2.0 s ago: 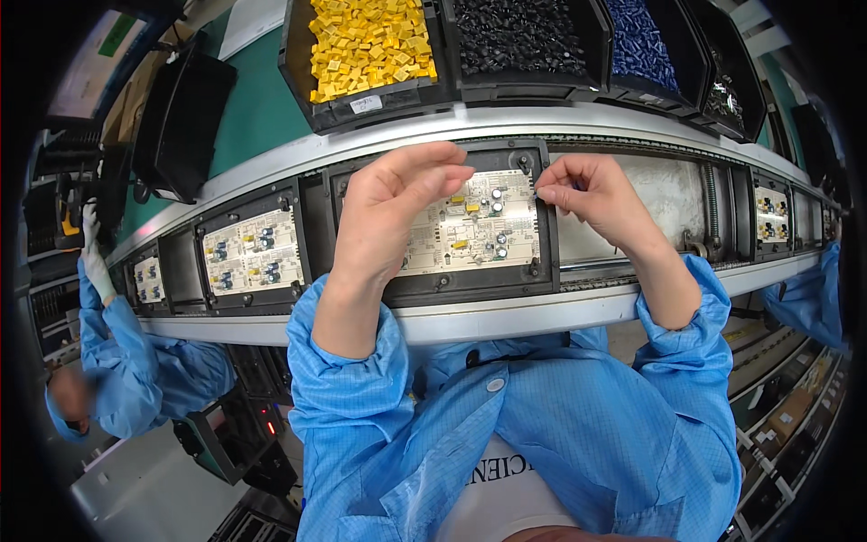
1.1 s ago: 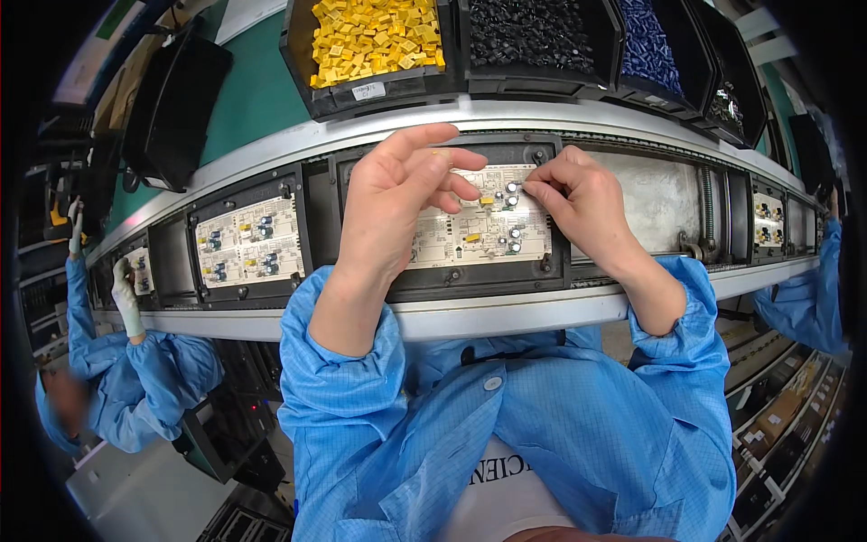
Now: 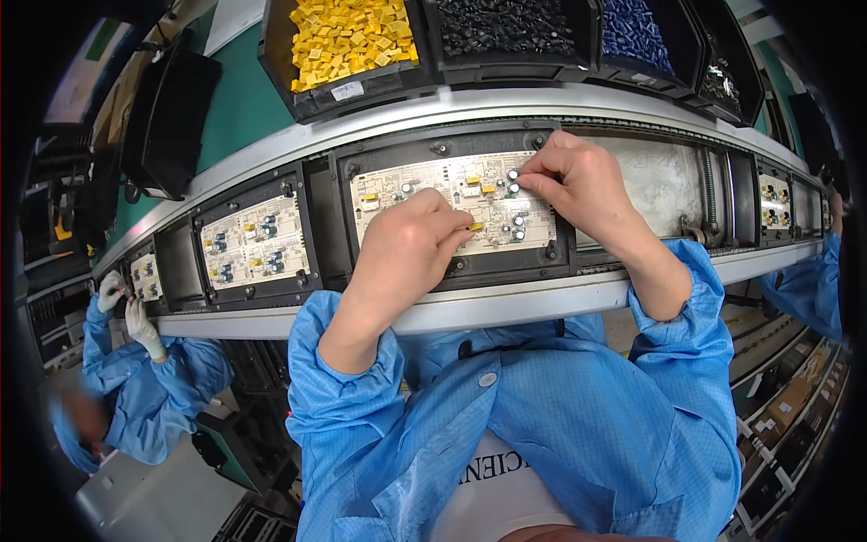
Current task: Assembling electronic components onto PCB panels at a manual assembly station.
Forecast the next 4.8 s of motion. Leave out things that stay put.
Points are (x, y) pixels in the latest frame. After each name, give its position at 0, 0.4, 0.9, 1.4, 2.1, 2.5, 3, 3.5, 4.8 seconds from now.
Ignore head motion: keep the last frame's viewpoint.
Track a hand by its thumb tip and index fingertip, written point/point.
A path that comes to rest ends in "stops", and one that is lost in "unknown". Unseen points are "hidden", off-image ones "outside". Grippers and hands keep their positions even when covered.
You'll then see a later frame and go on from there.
yellow box capacitor: (475, 226) (479, 225) (486, 223) (495, 220) (515, 232) (509, 234) (500, 237) stops
small blue disc capacitor: hidden hidden hidden hidden (560, 141) (559, 139) (558, 138) (557, 137) (540, 218)
left hand: (469, 236)/(468, 224) (469, 235)/(468, 229) (459, 198)/(474, 168) (479, 219)/(486, 202) (491, 239)/(498, 229) (488, 237)/(499, 225) (338, 51)/(345, 32) (336, 24)/(333, 19) (317, 110)/(346, 102)
right hand: (528, 177)/(529, 168) (534, 166)/(531, 155) (547, 147)/(535, 158) (563, 134)/(554, 152) (571, 136)/(560, 153) (565, 111)/(554, 130) (565, 113)/(557, 130) (562, 133)/(542, 131) (555, 220)/(550, 211)

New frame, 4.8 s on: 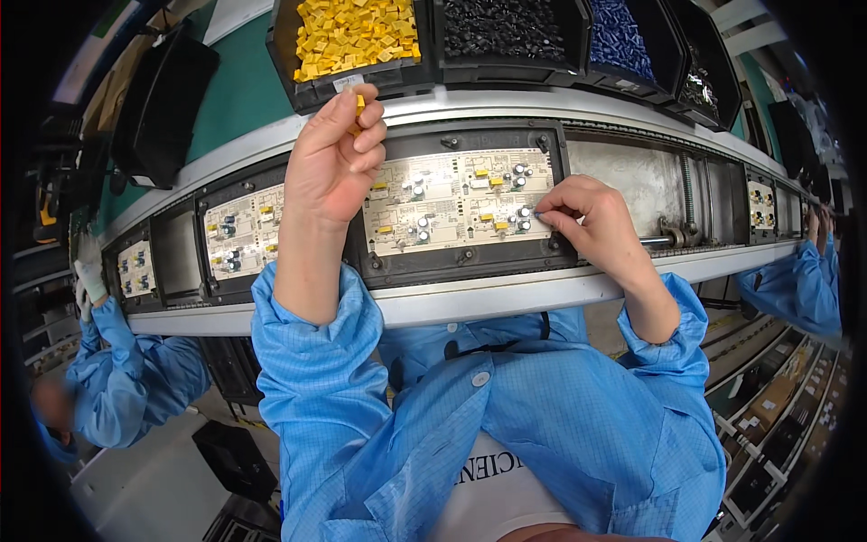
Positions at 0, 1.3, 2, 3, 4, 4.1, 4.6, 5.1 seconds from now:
yellow box capacitor: (359, 103) (361, 122) (404, 178) (406, 191) stops
yellow box capacitor: hidden hidden hidden hidden (336, 157) (340, 162) (332, 143) (364, 150)
small blue disc capacitor: hidden hidden hidden (516, 146) (446, 179) (446, 180) (449, 180) hidden
left hand: (338, 94)/(366, 90) (360, 122)/(372, 107) (397, 182)/(402, 172) (393, 192)/(395, 193) (328, 135)/(350, 111) (332, 136)/(356, 111) (334, 138)/(358, 127) (358, 157)/(372, 140)
right hand: (550, 215)/(546, 207) (558, 203)/(559, 190) (594, 30)/(598, 27) (524, 147)/(509, 137) (464, 181)/(457, 173) (464, 181)/(457, 174) (463, 181)/(459, 173) (589, 29)/(591, 18)

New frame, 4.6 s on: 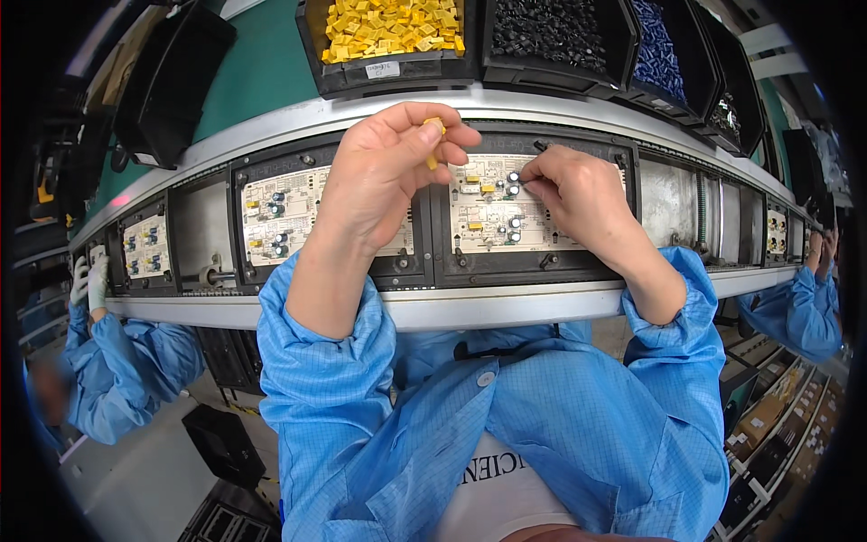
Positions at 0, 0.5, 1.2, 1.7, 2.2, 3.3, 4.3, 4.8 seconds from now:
yellow box capacitor: (433, 126) (461, 140) (498, 218) (503, 232) hidden (500, 238) stops
small blue disc capacitor: hidden hidden hidden (612, 158) (580, 182) (538, 225) (544, 225) (546, 225)
left hand: (438, 122)/(457, 114) (455, 146)/(467, 131) (485, 225)/(490, 206) (482, 236)/(484, 231) (477, 240)/(486, 232) (426, 130)/(433, 114) (422, 138)/(433, 123) (419, 142)/(429, 129)
right hand: (535, 183)/(533, 175) (653, 60)/(653, 49) (650, 101)/(647, 94) (618, 158)/(612, 146) (587, 183)/(576, 176) (554, 230)/(547, 218) (557, 229)/(551, 214) (562, 228)/(552, 209)

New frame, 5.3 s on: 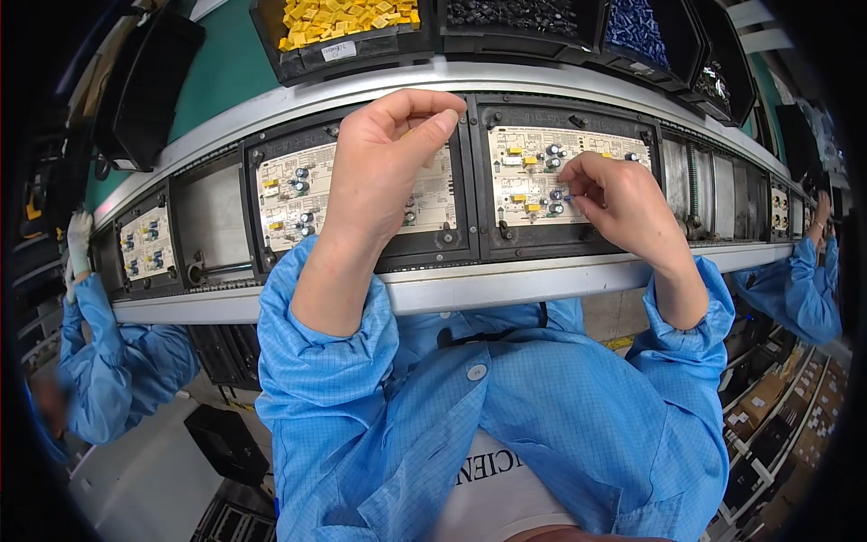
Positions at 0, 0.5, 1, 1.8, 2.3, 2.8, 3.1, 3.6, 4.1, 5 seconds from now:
black carrier with PCB panel: (569, 168) (569, 168) (569, 168) (568, 176) (585, 180) stops
left hand: (453, 116)/(461, 105) (445, 119)/(455, 106) (388, 58)/(387, 44) outside outside (597, 71)/(603, 61) (602, 144)/(607, 138) (594, 150)/(599, 147) (597, 150)/(598, 147) (604, 151)/(603, 148)
right hand: (584, 200)/(573, 180) (581, 201)/(569, 178) (662, 138)/(668, 150) (632, 157)/(638, 165) (704, 71)/(706, 67) (716, 72)/(714, 72) (745, 81)/(742, 81) (752, 105)/(749, 104) (759, 111)/(753, 103) (754, 109)/(743, 97)

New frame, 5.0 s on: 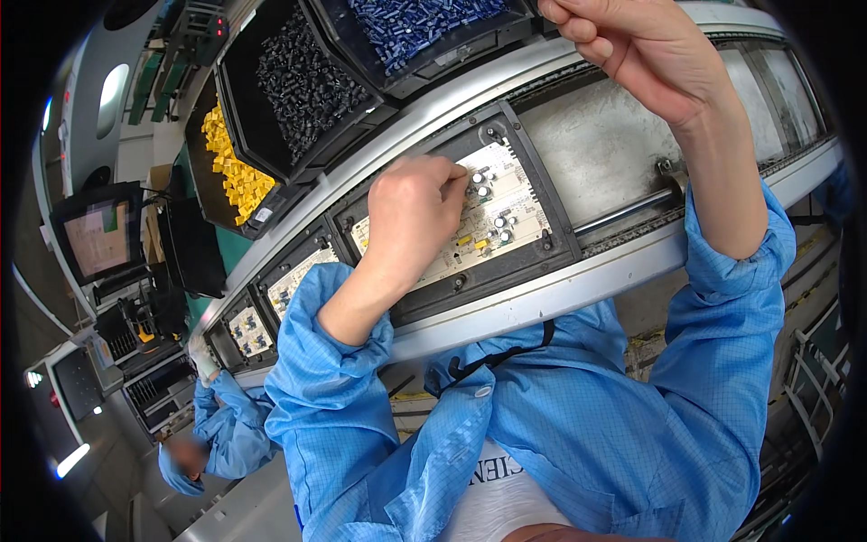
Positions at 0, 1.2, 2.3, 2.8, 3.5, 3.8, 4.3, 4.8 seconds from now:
black cylindrical component: hidden hidden (463, 209) (488, 216) (499, 216) stops
left hand: (461, 181)/(459, 178) (327, 108)/(330, 93) (456, 217)/(461, 206) (484, 218)/(494, 205) (492, 218)/(513, 205) (325, 124)/(321, 110) (324, 114)/(319, 107) (310, 115)/(313, 100)
right hand: outside (541, 157)/(550, 154) (538, 147)/(560, 145) (583, 107)/(552, 85) (574, 116)/(551, 109) (567, 175)/(565, 166) (579, 196)/(589, 192) (583, 195)/(590, 195)

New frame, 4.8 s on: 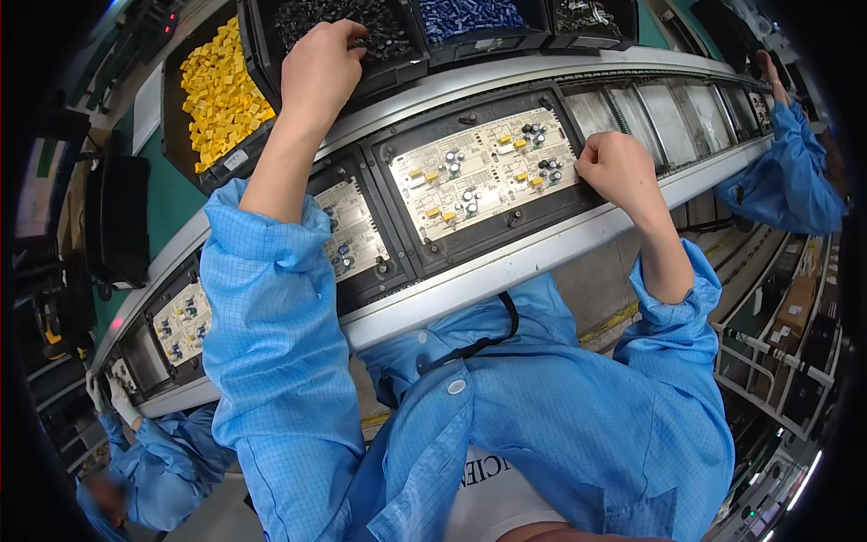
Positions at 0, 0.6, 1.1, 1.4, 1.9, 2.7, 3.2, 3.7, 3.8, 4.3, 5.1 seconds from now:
black cylindrical component: (358, 43) (402, 100) (442, 157) (444, 153) stops
black cylindrical component: hidden hidden hidden hidden hidden hidden (341, 54) (398, 114) (410, 127) (465, 194) (467, 188)
small dark metal-tipped component: hidden (559, 88) (543, 100) (542, 105) hidden hidden hidden hidden hidden hidden hidden
left hand: (356, 47)/(361, 37) (418, 140)/(425, 126) (428, 161)/(434, 155) (430, 159)/(436, 148) (345, 61)/(343, 54) (363, 66)/(351, 59) (347, 55)/(345, 48) (323, 49)/(330, 32) (307, 52)/(310, 34) (450, 199)/(461, 190) (462, 192)/(467, 187)
right hand: (589, 163)/(590, 166) (563, 90)/(541, 76) (552, 99)/(534, 97) (549, 104)/(534, 105) (533, 120)/(523, 118) (506, 150)/(512, 151) (513, 145)/(520, 147) (553, 28)/(563, 24) (550, 29)/(556, 24) (560, 19)/(558, 17) (571, 24)/(561, 15)

